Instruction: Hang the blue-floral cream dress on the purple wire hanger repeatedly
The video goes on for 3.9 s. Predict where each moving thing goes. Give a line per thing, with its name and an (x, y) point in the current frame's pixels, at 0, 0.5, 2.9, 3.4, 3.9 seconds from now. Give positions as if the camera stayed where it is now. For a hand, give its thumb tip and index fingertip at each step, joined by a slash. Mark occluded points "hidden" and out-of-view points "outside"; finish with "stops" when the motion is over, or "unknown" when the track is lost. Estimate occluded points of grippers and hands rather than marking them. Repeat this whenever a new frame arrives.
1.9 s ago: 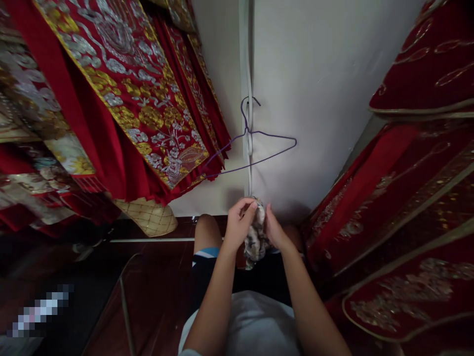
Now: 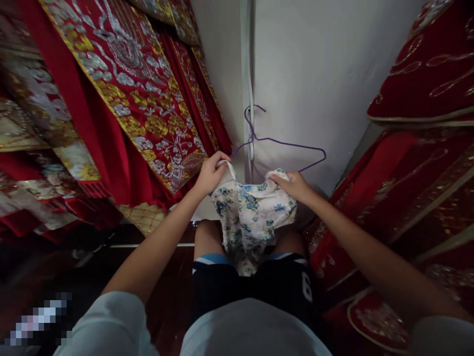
blue-floral cream dress: (250, 218) (254, 207) hidden (249, 214) (251, 208)
purple wire hanger: (259, 156) (257, 154) hidden hidden (245, 155)
right hand: (271, 178)/(274, 182) (295, 168)/(298, 157) (263, 193)/(257, 191) (323, 167)/(318, 167) (319, 158)/(315, 162)

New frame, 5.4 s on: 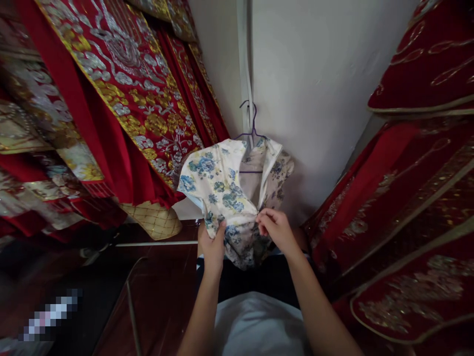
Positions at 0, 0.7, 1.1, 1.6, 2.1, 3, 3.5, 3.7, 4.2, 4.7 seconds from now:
blue-floral cream dress: (238, 203) (246, 192) (253, 201) (252, 197) (254, 206) (258, 245) (253, 213) (241, 208) (249, 206) (245, 201)
left hand: (226, 222)/(217, 216) (257, 224)/(260, 227) (250, 190)/(254, 188) (222, 138)/(225, 142) unknown
right hand: (259, 216)/(260, 224) (264, 170)/(263, 176) (257, 153)/(255, 159) (256, 172)/(255, 178) (266, 202)/(265, 207) (254, 222)/(249, 222) (261, 174)/(265, 174) (257, 166)/(259, 166) (272, 168)/(273, 170) (268, 172)/(268, 175)

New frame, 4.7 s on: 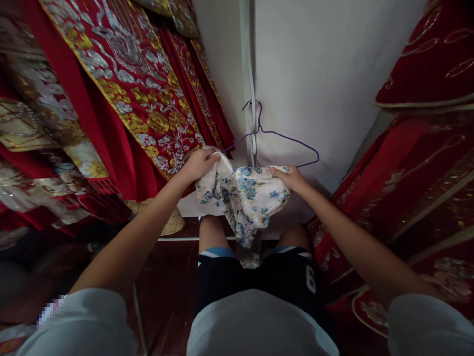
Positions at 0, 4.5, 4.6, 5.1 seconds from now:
purple wire hanger: (261, 147) (251, 146) stops
left hand: (220, 157)/(217, 163) (216, 213)/(234, 205) (243, 229)/(237, 211) (236, 226)/(235, 215)
right hand: (269, 170)/(270, 173) (272, 212)/(272, 212) (261, 205)/(263, 206) (255, 204)/(257, 205)

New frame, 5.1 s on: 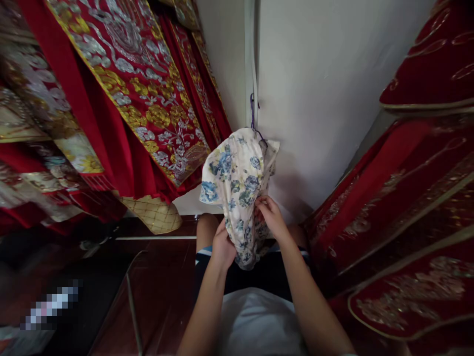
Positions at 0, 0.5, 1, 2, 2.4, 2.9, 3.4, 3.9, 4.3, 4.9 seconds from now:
blue-floral cream dress: (241, 193) (240, 190) (238, 187) (246, 193) (250, 196) (251, 194) (256, 199) (269, 220) (259, 241) (262, 207)
left hand: (236, 223)/(235, 213) (237, 225)/(237, 216) (231, 224)/(231, 216) (254, 216)/(254, 218) (244, 174)/(246, 168) (207, 124)/(210, 133) (216, 194)/(220, 198) (259, 202)/(262, 205) (251, 213)/(260, 220) (235, 214)/(231, 222)
right hand: (256, 202)/(257, 203) (257, 203)/(259, 208) (258, 204)/(258, 211) (256, 157)/(255, 165) (254, 146)/(252, 154) (253, 176)/(255, 182) (269, 202)/(270, 209) (282, 201)/(274, 205) (253, 234)/(250, 228) (271, 162)/(268, 161)

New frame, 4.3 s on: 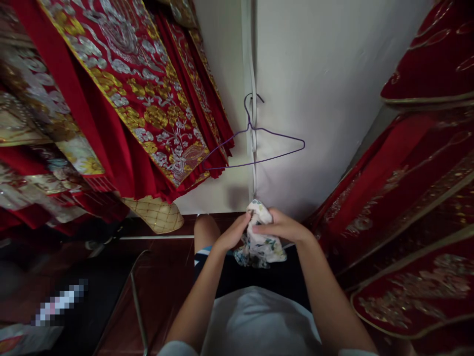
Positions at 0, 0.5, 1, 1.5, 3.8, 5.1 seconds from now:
blue-floral cream dress: (259, 239) (262, 205) (252, 194) (249, 193) (257, 184) (252, 190)
purple wire hanger: (250, 145) (250, 145) (250, 145) (250, 145) (228, 124) (247, 133)
left hand: (251, 212)/(260, 219) (235, 213)/(231, 221) (213, 192)/(213, 195) (213, 173)/(213, 178) (211, 150)/(214, 149) (228, 192)/(228, 187)
right hand: (253, 233)/(250, 227) (271, 160)/(267, 159) (277, 162)/(277, 161) (278, 161)/(279, 160) (314, 117)/(302, 118) (312, 137)/(312, 143)

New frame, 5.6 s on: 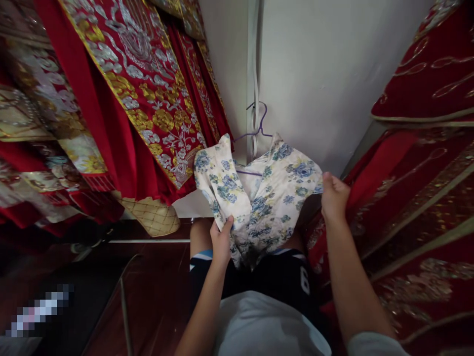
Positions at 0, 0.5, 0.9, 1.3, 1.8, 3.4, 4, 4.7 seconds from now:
blue-floral cream dress: (256, 200) (242, 189) (254, 188) (250, 192) (250, 188) (262, 236) (261, 223) (253, 209)
left hand: (233, 217)/(229, 212) (250, 228)/(245, 223) (253, 223)/(245, 215) (262, 221)/(263, 226) (262, 209)/(266, 207) (260, 203)/(262, 207) (228, 247)/(231, 243) (212, 206)/(206, 214)
right hand: (325, 179)/(318, 184) (259, 204)/(261, 215) (260, 215)/(262, 227) (265, 177)/(267, 187) (267, 143)/(266, 152) unknown

